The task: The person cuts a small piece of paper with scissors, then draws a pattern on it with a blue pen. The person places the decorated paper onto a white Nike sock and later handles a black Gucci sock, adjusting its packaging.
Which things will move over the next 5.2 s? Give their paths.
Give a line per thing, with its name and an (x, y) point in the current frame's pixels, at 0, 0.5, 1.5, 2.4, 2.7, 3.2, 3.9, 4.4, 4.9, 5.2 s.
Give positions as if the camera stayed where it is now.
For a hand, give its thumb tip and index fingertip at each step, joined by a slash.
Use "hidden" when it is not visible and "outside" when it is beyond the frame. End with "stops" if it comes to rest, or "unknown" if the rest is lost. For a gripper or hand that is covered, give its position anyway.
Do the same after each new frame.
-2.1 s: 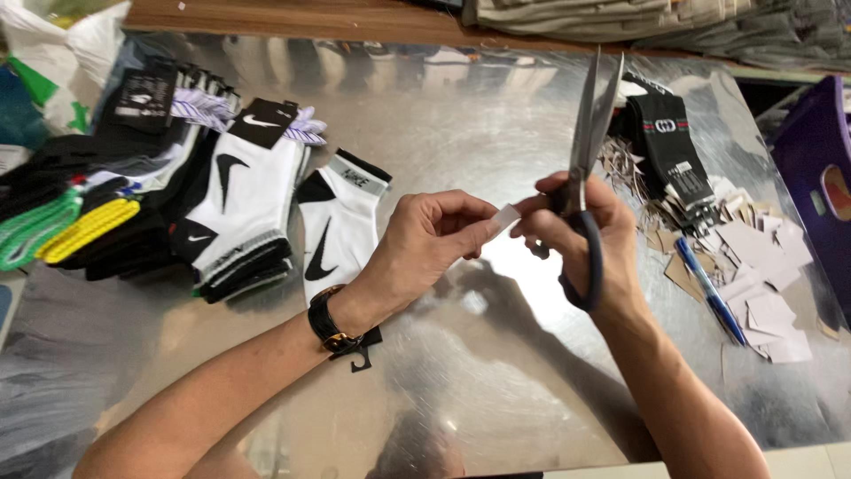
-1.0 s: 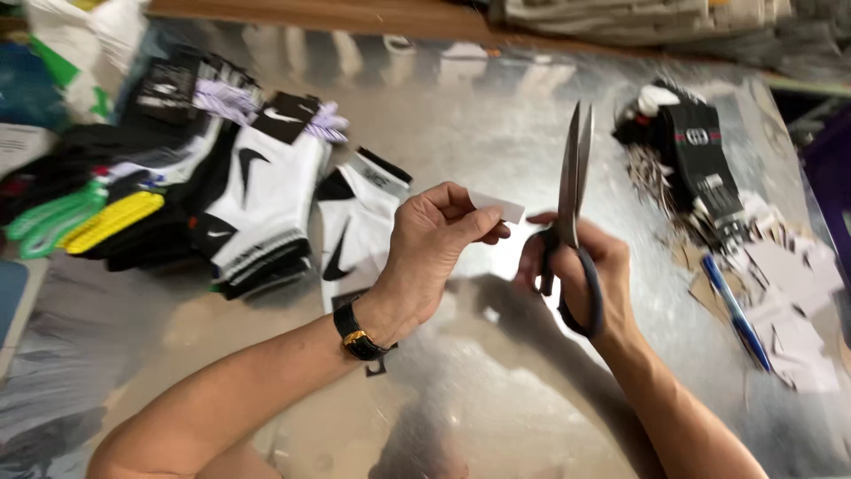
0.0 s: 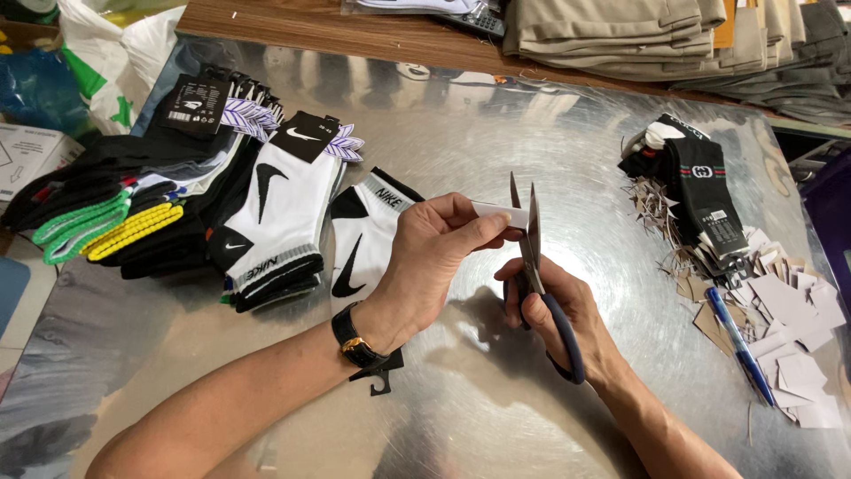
small white paper piece: (501, 214) (500, 215) (500, 216) (498, 216) (496, 215) (495, 218) (509, 235) (563, 266) (488, 264) (446, 277)
black-handled scissors: (533, 273) (532, 270) (533, 272) (533, 272) (532, 271) (534, 275) (563, 297) (611, 336) (598, 330) (638, 273)
left hand: (500, 222)/(494, 230) (499, 224)/(496, 229) (498, 223)/(497, 229) (494, 223)/(495, 228) (493, 223)/(493, 227) (493, 225)/(493, 230) (509, 245)/(509, 243) (560, 275)/(564, 271) (486, 264)/(488, 265) (464, 283)/(451, 282)
right hand: (531, 298)/(500, 282) (524, 299)/(501, 282) (524, 297)/(504, 292) (534, 304)/(507, 299) (530, 298)/(506, 296) (530, 300)/(511, 302) (556, 321)/(551, 325) (609, 358)/(603, 369) (605, 341)/(609, 321) (619, 287)/(662, 267)

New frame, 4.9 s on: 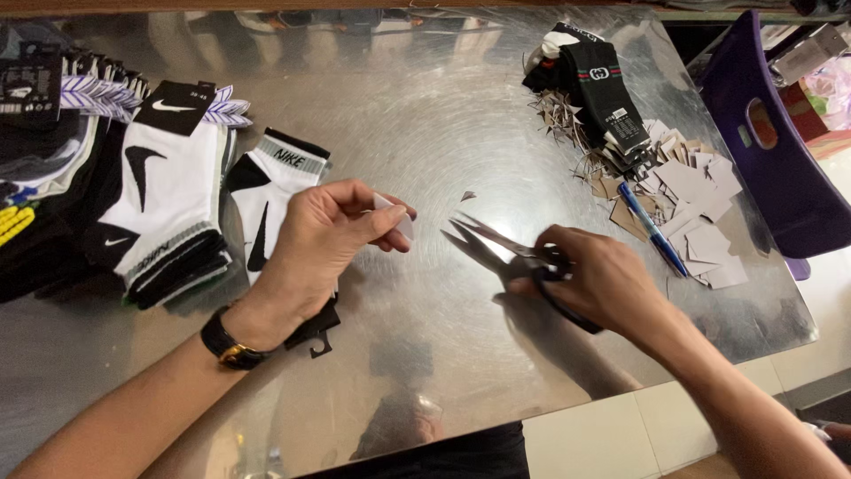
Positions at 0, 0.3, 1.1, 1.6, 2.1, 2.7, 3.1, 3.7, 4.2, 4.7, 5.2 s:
small white paper piece: (395, 217) (353, 241) (399, 259) (404, 264) (407, 268) (393, 241) (384, 229) stops
black-handled scissors: (532, 257) (563, 194) (513, 158) stops
blue pen: (652, 229) (652, 229) (652, 229) (595, 191) (650, 182) (509, 187) (453, 192) (461, 216) (462, 223) (461, 225) (461, 218)
left hand: (392, 218)/(396, 218) (373, 243)/(359, 245) (410, 274)/(400, 267) (393, 324)/(400, 288) (414, 345)/(407, 282) (407, 316)/(394, 254) (415, 311)/(387, 245) (411, 303)/(384, 252) (409, 294)/(385, 253) stops
right hand: (534, 268)/(537, 247) (543, 212)/(580, 183) (416, 257)/(408, 247) (592, 208)/(601, 198) (648, 216)/(658, 200) (503, 210)/(492, 210) (438, 198)/(440, 196) (415, 225)/(427, 221) (413, 232)/(429, 226) (414, 233)/(428, 227) (413, 223)/(428, 218)

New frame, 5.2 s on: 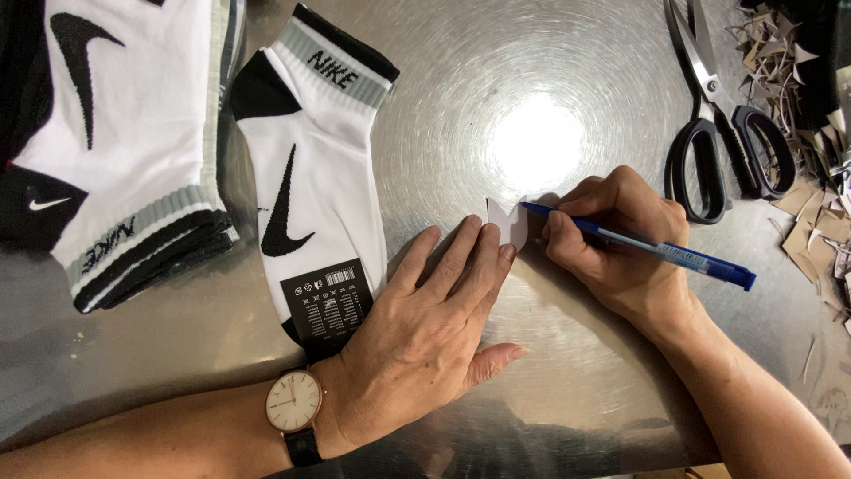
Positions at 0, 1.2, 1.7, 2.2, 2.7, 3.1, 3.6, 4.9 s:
blue pen: (637, 242) (652, 221) (652, 222) (651, 228) (657, 233) (659, 239) (656, 250) (655, 254)
left hand: (526, 358)/(496, 256) (540, 350)/(499, 250) (519, 319)/(498, 241) (508, 322)/(505, 256) (505, 321)/(509, 260) (503, 320)/(507, 259) (502, 317)/(506, 260) (496, 308)/(502, 258)
right hand: (549, 213)/(576, 212) (565, 206)/(586, 203) (566, 205)/(584, 203) (564, 210)/(582, 208) (566, 222)/(589, 223) (563, 229)/(590, 228) (562, 237)/(588, 237) (551, 247)/(569, 246)

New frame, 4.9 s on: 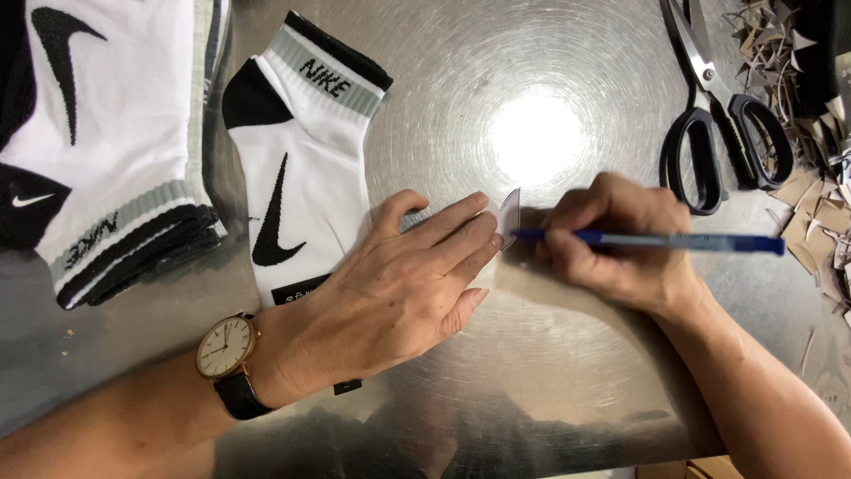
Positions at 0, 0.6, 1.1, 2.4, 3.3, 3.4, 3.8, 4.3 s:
blue pen: (646, 241) (630, 234) (639, 246) (638, 238) (637, 231) (637, 229) (636, 225) (633, 220)
left hand: (485, 297)/(491, 247) (482, 299)/(488, 253) (485, 299)/(485, 255) (470, 316)/(490, 263) (476, 312)/(490, 263) stops
right hand: (541, 236)/(560, 235) (540, 219)/(565, 219) (552, 248)/(571, 248) (542, 235)/(565, 232) (537, 226)/(563, 224) (538, 225)/(564, 223) (538, 214)/(569, 214) (540, 203)/(560, 201)

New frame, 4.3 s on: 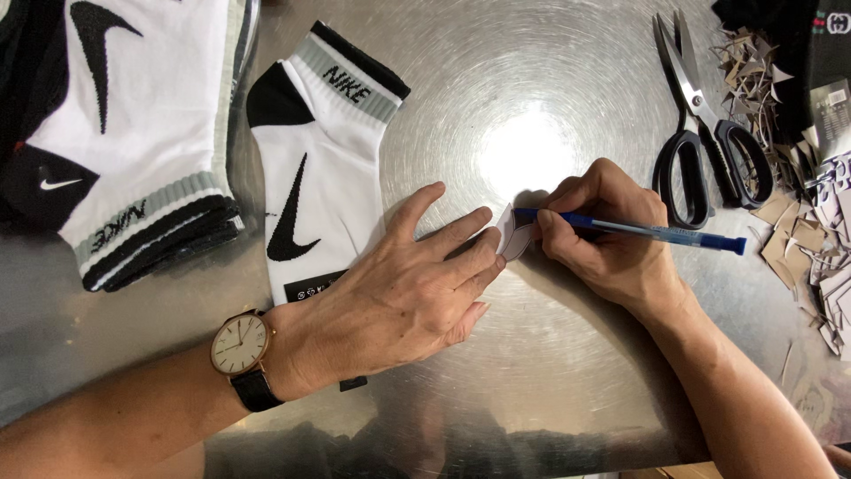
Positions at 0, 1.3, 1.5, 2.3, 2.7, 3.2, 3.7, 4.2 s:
blue pen: (630, 229) (615, 221) (614, 224) (611, 235) (611, 242) stops
left hand: (482, 311)/(496, 271) (485, 321)/(496, 266) (484, 318)/(496, 263) (484, 316)/(493, 266) (485, 317)/(494, 267) (476, 321)/(491, 265) (462, 308)/(512, 248) (461, 311)/(513, 238)
right hand: (543, 212)/(563, 210) (536, 205)/(557, 203) (532, 209)/(553, 205) (525, 220)/(551, 218) (525, 236)/(548, 231) (522, 246)/(544, 233) (528, 255)/(549, 248) (539, 261)/(559, 258)

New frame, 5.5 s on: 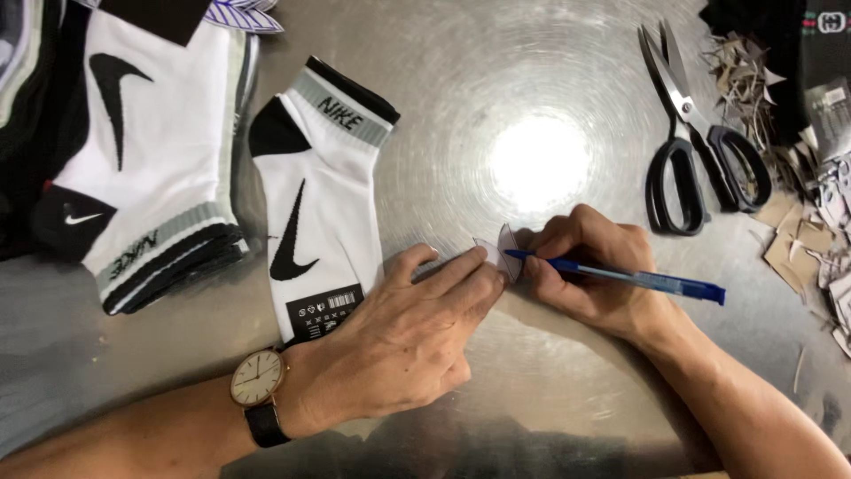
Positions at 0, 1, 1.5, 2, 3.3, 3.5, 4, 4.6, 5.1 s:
small white paper piece: (501, 253) (509, 253) (508, 255) (507, 253) (503, 246) (510, 246) (348, 252) (506, 239) (511, 239)
blue pen: (614, 274) (623, 270) (639, 274) (624, 277) (633, 269) (640, 267) (481, 252) (632, 245) (636, 269)
left hand: (461, 349)/(496, 276) (464, 344)/(495, 284) (465, 345)/(502, 281) (467, 347)/(501, 279) (467, 349)/(500, 279) (456, 341)/(500, 272) (372, 302)/(393, 255) (471, 329)/(509, 262) (469, 331)/(503, 272)
right hand: (530, 268)/(552, 258) (538, 248)/(565, 243) (545, 265)/(565, 260) (534, 269)/(559, 263) (542, 274)/(565, 268) (550, 268)/(569, 265) (456, 290)/(456, 281) (557, 254)/(564, 247) (548, 269)/(567, 263)

